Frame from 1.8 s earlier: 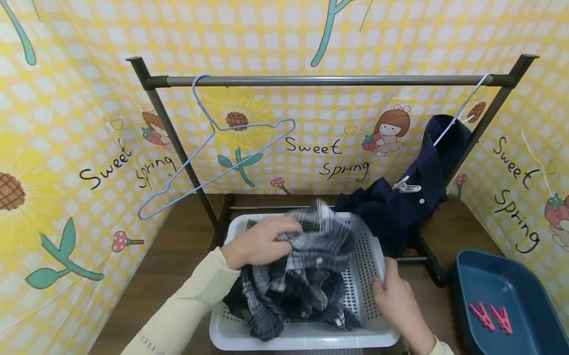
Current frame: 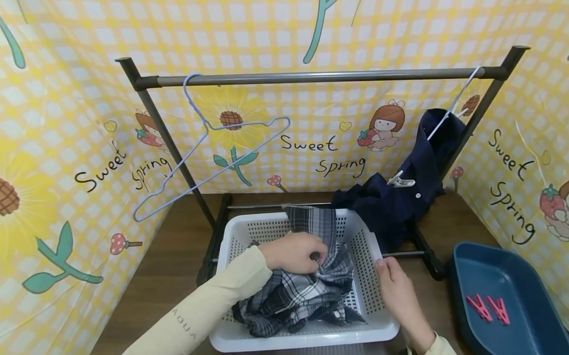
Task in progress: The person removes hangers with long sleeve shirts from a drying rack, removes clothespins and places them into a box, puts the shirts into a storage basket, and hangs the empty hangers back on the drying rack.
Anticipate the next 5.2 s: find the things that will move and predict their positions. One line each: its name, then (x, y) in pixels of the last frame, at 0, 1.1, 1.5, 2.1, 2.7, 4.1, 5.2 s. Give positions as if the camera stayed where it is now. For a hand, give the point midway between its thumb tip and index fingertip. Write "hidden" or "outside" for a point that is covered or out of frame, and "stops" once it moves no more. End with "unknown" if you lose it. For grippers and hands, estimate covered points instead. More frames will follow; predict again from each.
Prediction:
black and gray plaid shirt: (298, 281) (296, 277) (299, 273) (305, 282) (307, 267) (309, 277) (301, 275)
left hand: (308, 262) (296, 209) (312, 203) (306, 263) (302, 238) (308, 280) (220, 244)

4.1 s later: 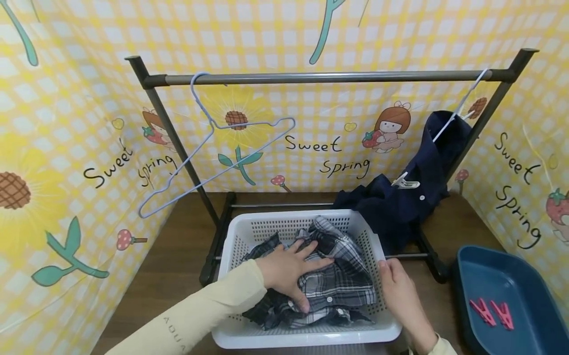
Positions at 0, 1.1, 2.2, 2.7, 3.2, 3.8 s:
navy long sleeve shirt: (408, 194) (408, 194) (408, 194) (435, 191) (445, 210) (452, 201)
light blue wire hanger: (446, 127) (446, 127) (446, 127) (475, 131) (487, 139) (484, 131)
white clothespin: (408, 184) (408, 184) (408, 184) (408, 184) (510, 206) (556, 195)
left hand: (311, 280) (223, 242) stops
right hand: (370, 261) (369, 260) (410, 216) (402, 206) (474, 222) (531, 218)

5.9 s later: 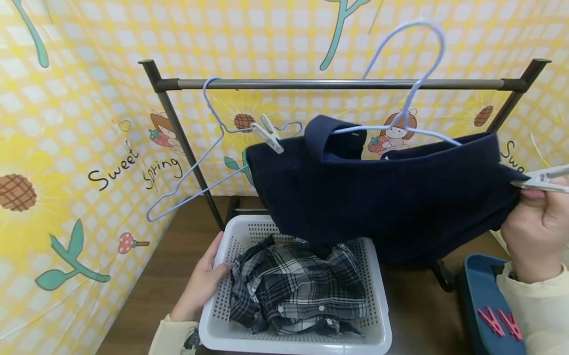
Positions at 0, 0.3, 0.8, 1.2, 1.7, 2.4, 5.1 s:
navy long sleeve shirt: (387, 197) (379, 208) (377, 220) (374, 227) (365, 226) (360, 222) (356, 223)
light blue wire hanger: (400, 135) (393, 151) (383, 165) (370, 175) (354, 175) (344, 164) (341, 164)
white clothespin: (542, 180) (529, 194) (514, 206) (500, 207) (477, 200) (457, 185) (497, 300)
white clothespin: (269, 134) (276, 148) (274, 164) (265, 176) (259, 179) (253, 175) (250, 177)
left hand: (218, 246) (218, 241) (219, 216) (250, 191) (253, 195) (247, 186) (246, 187)
right hand: (513, 186) (506, 199) (491, 210) (476, 211) (455, 207) (447, 180) unknown

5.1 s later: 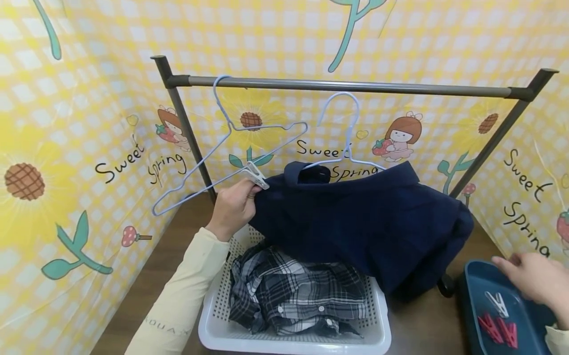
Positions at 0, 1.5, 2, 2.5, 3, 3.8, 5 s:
navy long sleeve shirt: (360, 225) (383, 224) (377, 223) (375, 223) (353, 227) (359, 219) (359, 220)
light blue wire hanger: (348, 166) (363, 167) (364, 169) (361, 168) (355, 164) (351, 162) (348, 164)
white clothespin: (256, 176) (261, 174) (264, 171) (259, 174) (340, 185) (480, 218) hidden

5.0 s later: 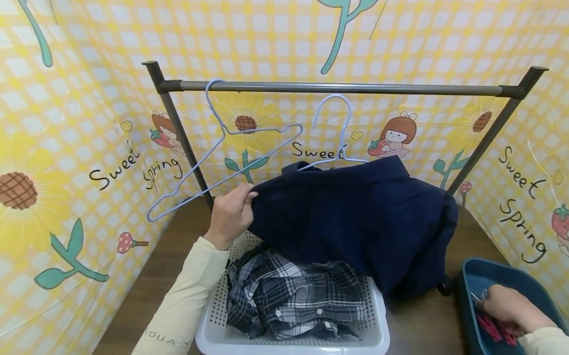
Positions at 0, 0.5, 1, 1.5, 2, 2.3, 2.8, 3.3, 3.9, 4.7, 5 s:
navy long sleeve shirt: (354, 221) (355, 222) (353, 228) (353, 239) (349, 233) (349, 230) (340, 231) (349, 250) (345, 247) stops
light blue wire hanger: (342, 165) (344, 166) (340, 172) (312, 195) (296, 179) (291, 167) (296, 164) (321, 190) (373, 185) (476, 146) (471, 142)
left hand: (247, 192) (248, 192) (248, 196) (276, 192) (259, 187) (258, 183) (258, 180) (276, 191) (278, 191) (262, 183) (262, 185)

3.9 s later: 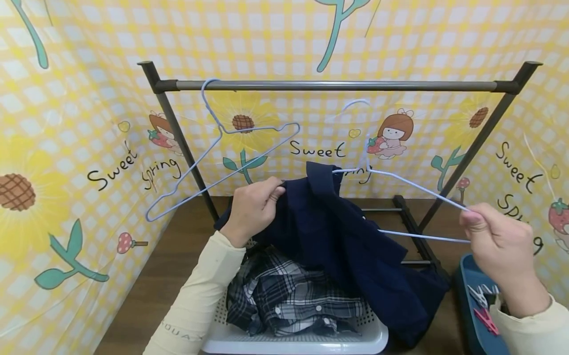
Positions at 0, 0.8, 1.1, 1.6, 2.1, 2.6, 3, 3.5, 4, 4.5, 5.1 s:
navy long sleeve shirt: (342, 245) (342, 245) (340, 244) (340, 246) (342, 248) (331, 246) (333, 248) (339, 250) (339, 251) (340, 245) (328, 212)
light blue wire hanger: (368, 182) (472, 142) (466, 138) (443, 149) stops
left hand: (275, 190) (259, 182) (259, 184) (258, 186) (259, 188) (256, 193) (266, 197) (287, 228) (292, 228) (280, 207) (268, 176)
right hand: (451, 217) (541, 210) (525, 201) (505, 199) (452, 219) (354, 256) (361, 245) (373, 229) (376, 233) (378, 223) (365, 177)

